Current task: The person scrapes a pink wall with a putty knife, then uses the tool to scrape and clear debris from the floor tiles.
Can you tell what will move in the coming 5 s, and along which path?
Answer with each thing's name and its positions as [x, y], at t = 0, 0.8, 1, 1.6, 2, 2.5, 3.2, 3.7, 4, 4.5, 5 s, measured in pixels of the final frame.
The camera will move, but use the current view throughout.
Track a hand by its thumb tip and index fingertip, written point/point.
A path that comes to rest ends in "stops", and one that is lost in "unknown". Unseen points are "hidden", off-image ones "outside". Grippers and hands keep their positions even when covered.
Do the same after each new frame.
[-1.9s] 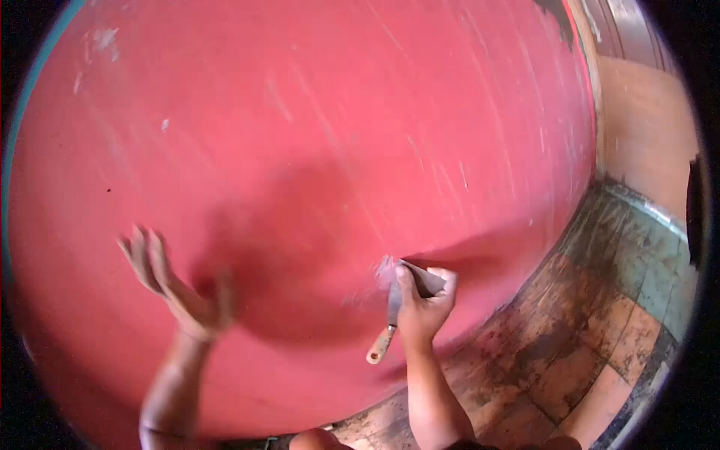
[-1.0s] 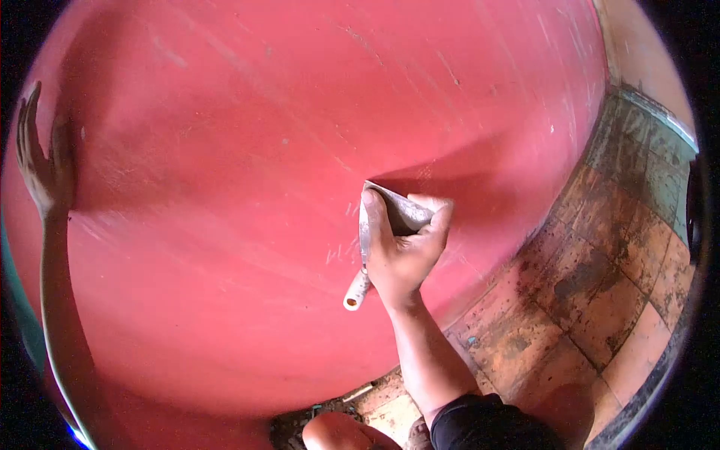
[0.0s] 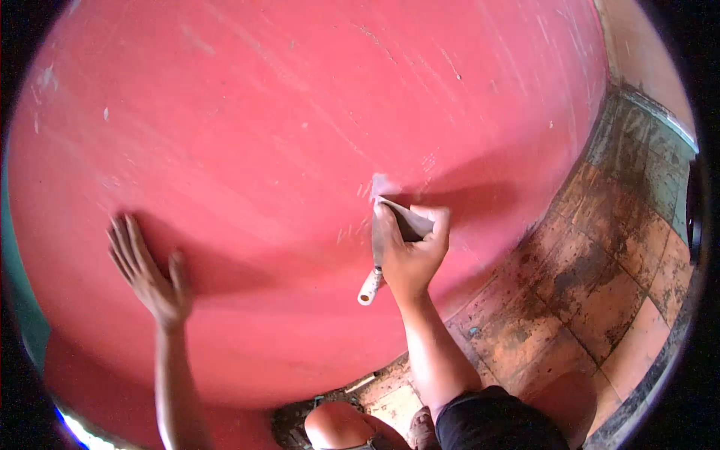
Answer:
metal putty knife with pale handle: [378, 242] [369, 252] [373, 249] [370, 246] [369, 243] [370, 232] [373, 233] [365, 228] [375, 235] [387, 266] [375, 256]
left hand: [174, 248]/[126, 216] [300, 333]/[258, 325] stops
right hand: [384, 208]/[411, 210] [379, 215]/[406, 219] [379, 214]/[406, 216] [376, 206]/[405, 211] [380, 201]/[406, 206] [376, 189]/[403, 194] [381, 185]/[408, 194] [377, 176]/[407, 185] [380, 190]/[402, 193] [388, 241]/[430, 230] [378, 220]/[413, 224]

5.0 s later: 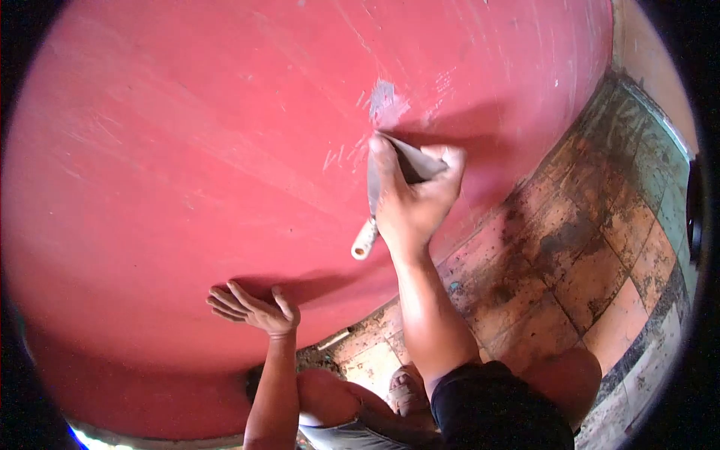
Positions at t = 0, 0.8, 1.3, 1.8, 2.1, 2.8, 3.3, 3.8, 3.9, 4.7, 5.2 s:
metal putty knife with pale handle: [374, 189] [412, 161] [396, 170] [376, 167] [370, 162] [375, 162] [364, 149] [368, 162] [362, 165] [361, 134] [375, 149]
right hand: [380, 141]/[423, 151] [382, 135]/[424, 140] [389, 124]/[429, 130] [333, 147]/[383, 140] [382, 107]/[424, 114] [387, 111]/[426, 123] [381, 93]/[417, 99] [381, 111]/[414, 120] [375, 111]/[405, 123] [376, 72]/[413, 86] [386, 80]/[418, 93]

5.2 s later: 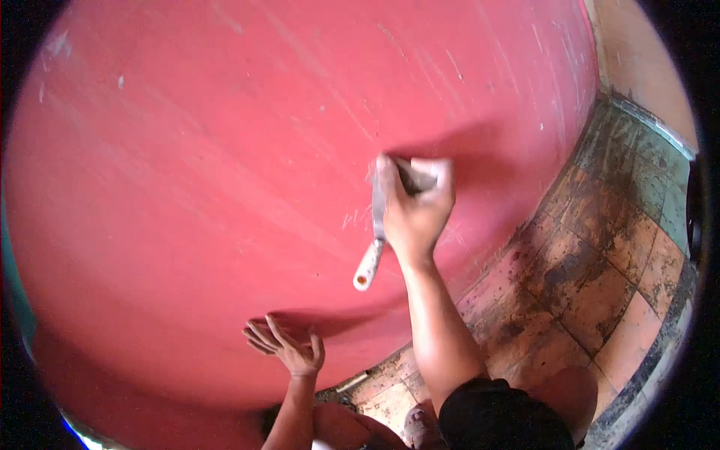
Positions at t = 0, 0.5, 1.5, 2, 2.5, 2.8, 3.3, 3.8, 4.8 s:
metal putty knife with pale handle: [378, 211] [396, 230] [415, 232] [471, 240] [468, 231] [408, 213] [392, 200] [414, 231] [380, 291]
right hand: [383, 161]/[408, 168] [407, 184]/[425, 193] [427, 187]/[455, 187] [495, 203]/[493, 201] [479, 185]/[489, 182] [420, 174]/[451, 169] [401, 155]/[422, 164] [430, 183]/[450, 180] [374, 300]/[382, 274]

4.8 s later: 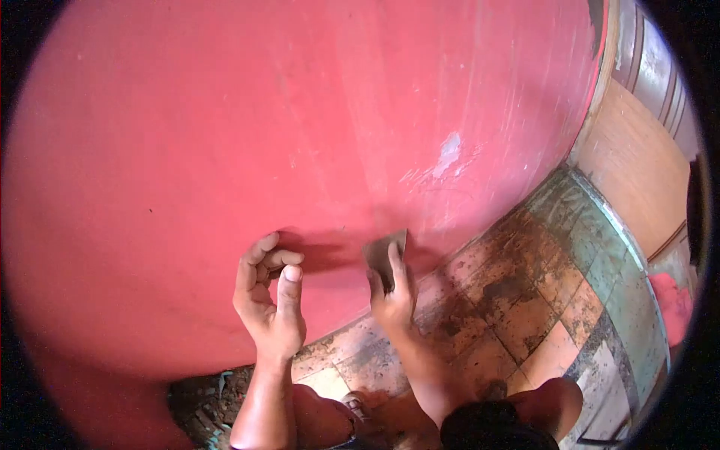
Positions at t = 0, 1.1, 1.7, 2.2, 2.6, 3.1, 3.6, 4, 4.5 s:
metal putty knife with pale handle: [384, 261] [435, 194] [441, 204] [505, 92] [457, 179] [455, 182] [458, 177] [451, 186] [466, 169]
left hand: [292, 265]/[270, 236] [281, 288]/[243, 233] [302, 276]/[263, 230] [361, 263]/[308, 223] [401, 273]/[365, 230] [379, 312]/[377, 279] [392, 354]/[387, 334] [387, 346]/[384, 319] [390, 344]/[387, 318]
right hand: [370, 271]/[394, 244] [421, 201]/[445, 180] [423, 217]/[455, 190] [512, 70]/[510, 69] [445, 161]/[460, 147] [450, 148]/[458, 147] [452, 144]/[462, 143] [434, 161]/[456, 154] [466, 143]/[470, 136]

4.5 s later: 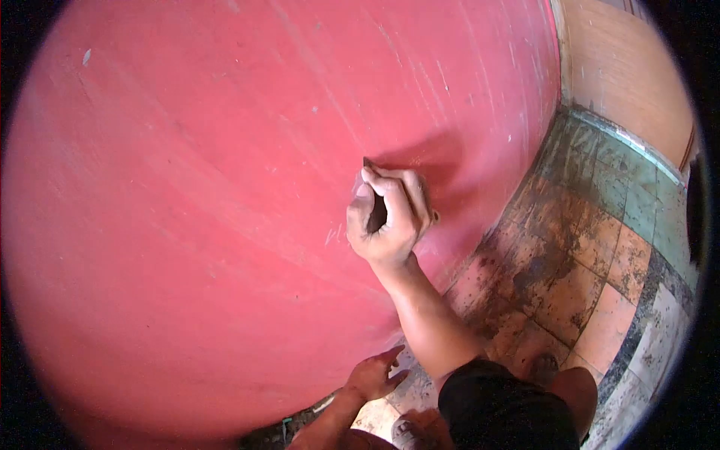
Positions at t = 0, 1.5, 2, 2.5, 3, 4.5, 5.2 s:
metal putty knife with pale handle: [378, 211] [389, 215] [389, 225] [394, 194] [388, 236] [361, 273] [357, 284]
left hand: [407, 373]/[401, 348] [413, 384]/[409, 353] [413, 387]/[411, 358] [414, 386]/[410, 354] [408, 391]/[406, 359] [405, 389]/[404, 368] [400, 399]/[400, 374]
right hand: [368, 183]/[370, 172] [382, 190]/[381, 180] [383, 199]/[382, 187] [384, 173]/[387, 163] [380, 211]/[379, 201] [350, 247]/[352, 237] [346, 264]/[347, 254]

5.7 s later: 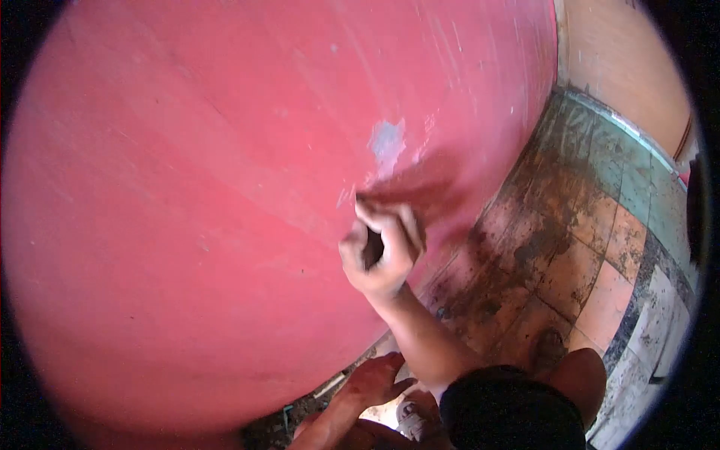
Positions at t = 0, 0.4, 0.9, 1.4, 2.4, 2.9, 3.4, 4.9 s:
metal putty knife with pale handle: [372, 245] [373, 236] [380, 241] [398, 224] [400, 221] [411, 203] [415, 246] [535, 118]
left hand: [412, 383]/[410, 355] [417, 387]/[413, 359] [414, 378]/[410, 353] [416, 366]/[408, 333] [414, 377]/[411, 351] [420, 371]/[416, 345] [414, 354]/[403, 325] [437, 15]/outside
right hand: [364, 222]/[363, 205] [359, 211]/[362, 195] [365, 216]/[365, 204] [387, 201]/[388, 190] [387, 199]/[395, 186] [403, 181]/[406, 165] [406, 232]/[402, 228] [554, 109]/[543, 102]

